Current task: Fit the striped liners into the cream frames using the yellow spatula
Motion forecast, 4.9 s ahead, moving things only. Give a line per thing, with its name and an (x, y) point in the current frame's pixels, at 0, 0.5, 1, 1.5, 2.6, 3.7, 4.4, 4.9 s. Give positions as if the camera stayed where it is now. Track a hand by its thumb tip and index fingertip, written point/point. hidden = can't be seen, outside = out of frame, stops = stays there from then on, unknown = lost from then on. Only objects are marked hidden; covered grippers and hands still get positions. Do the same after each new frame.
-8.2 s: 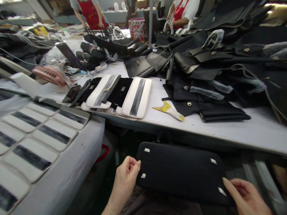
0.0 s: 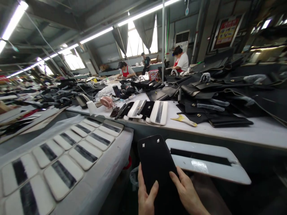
black rounded base panel with metal studs: (159, 174) (162, 169) (158, 171) (158, 167) (160, 167) (161, 163) (156, 165) (155, 169)
black handbag body with cream striped bottom: hidden hidden (155, 139) (154, 138) (151, 139) (159, 136) (151, 138) (150, 143)
left hand: (154, 180)/(141, 165) (140, 142)/(148, 138) (137, 147)/(146, 142) (135, 147)/(145, 142) (150, 156)/(143, 138) (148, 147)/(144, 138) (142, 141)/(146, 141) (155, 142)/(160, 135)

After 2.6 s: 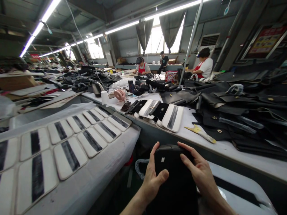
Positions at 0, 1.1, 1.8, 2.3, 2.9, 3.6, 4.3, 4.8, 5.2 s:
black rounded base panel with metal studs: (175, 186) (176, 180) (171, 181) (170, 187) (173, 198) outside outside outside (177, 200)
black handbag body with cream striped bottom: (167, 148) (176, 147) (167, 147) (166, 153) (175, 160) (170, 179) (177, 185) (178, 192) (172, 154)
left hand: (167, 171)/(158, 144) (162, 157)/(157, 145) (156, 148)/(160, 148) (172, 154)/(177, 146) (175, 160)/(181, 148) (170, 151)/(174, 146) (173, 169)/(178, 150) (176, 170)/(179, 151) (165, 144)/(170, 146)
right hand: (181, 154)/(180, 144) (187, 157)/(185, 148) (176, 157)/(173, 146) (175, 158)/(172, 163) (181, 178)/(176, 183) outside unknown

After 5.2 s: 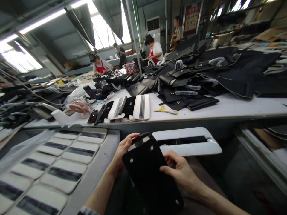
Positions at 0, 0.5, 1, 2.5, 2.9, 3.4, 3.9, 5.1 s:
black rounded base panel with metal studs: (152, 178) (150, 171) (149, 166) (144, 166) (143, 163) (143, 162) (143, 161) (148, 170)
black handbag body with cream striped bottom: (141, 142) (138, 176) (137, 171) (141, 136) (139, 135) (136, 137) (132, 139) hidden
left hand: (131, 138)/(139, 136) (135, 148)/(132, 141) (136, 145)/(131, 146) (134, 143)/(130, 140) (134, 144)/(129, 139) (127, 147)/(126, 141) (125, 150)/(125, 144) (135, 169)/(131, 161)
right hand: (161, 168)/(162, 163) (164, 166)/(170, 169) (159, 163)/(165, 163) (150, 151)/(154, 146) (151, 141)/(153, 145) (149, 138)/(153, 136) (148, 139)/(153, 137) (153, 158)/(158, 148)

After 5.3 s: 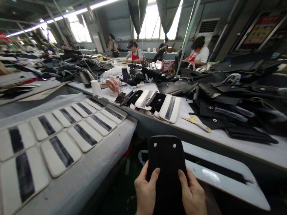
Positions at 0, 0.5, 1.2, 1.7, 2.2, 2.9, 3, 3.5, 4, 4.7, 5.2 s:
black handbag body with cream striped bottom: hidden hidden (161, 138) (162, 138) (162, 138) (162, 139) (159, 139) (170, 152) (161, 141) (155, 143) (147, 166)
left hand: (156, 168)/(151, 159) (150, 167)/(148, 162) (150, 160)/(149, 158) (149, 160)/(151, 166) (150, 153)/(146, 147) (154, 154)/(150, 148) (154, 155)/(152, 147) (157, 158)/(154, 142) (161, 152)/(163, 149) (156, 153)/(159, 155) unknown
right hand: (180, 171)/(178, 164) (177, 168)/(174, 174) (177, 162)/(175, 165) (182, 162)/(180, 157) (179, 162)/(178, 151) (174, 150)/(171, 137) (169, 150)/(166, 142) (170, 169)/(164, 175) (166, 142)/(164, 146) (169, 150)/(163, 137) (160, 158)/(154, 151)

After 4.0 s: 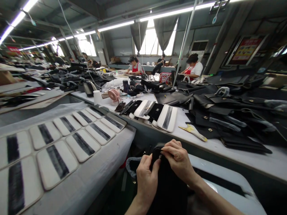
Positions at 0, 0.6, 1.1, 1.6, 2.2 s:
black rounded base panel with metal studs: (167, 188) (166, 185) (165, 184) (108, 190) (156, 186)
black handbag body with cream striped bottom: (158, 149) (152, 151) (144, 173) (114, 133) (155, 145)
left hand: (158, 160)/(159, 157) (153, 161)/(156, 164) unknown
right hand: (162, 150)/(160, 154) (165, 158)/(160, 145) (157, 165)/(151, 159) (171, 192)/(166, 175) (173, 167)/(170, 165)

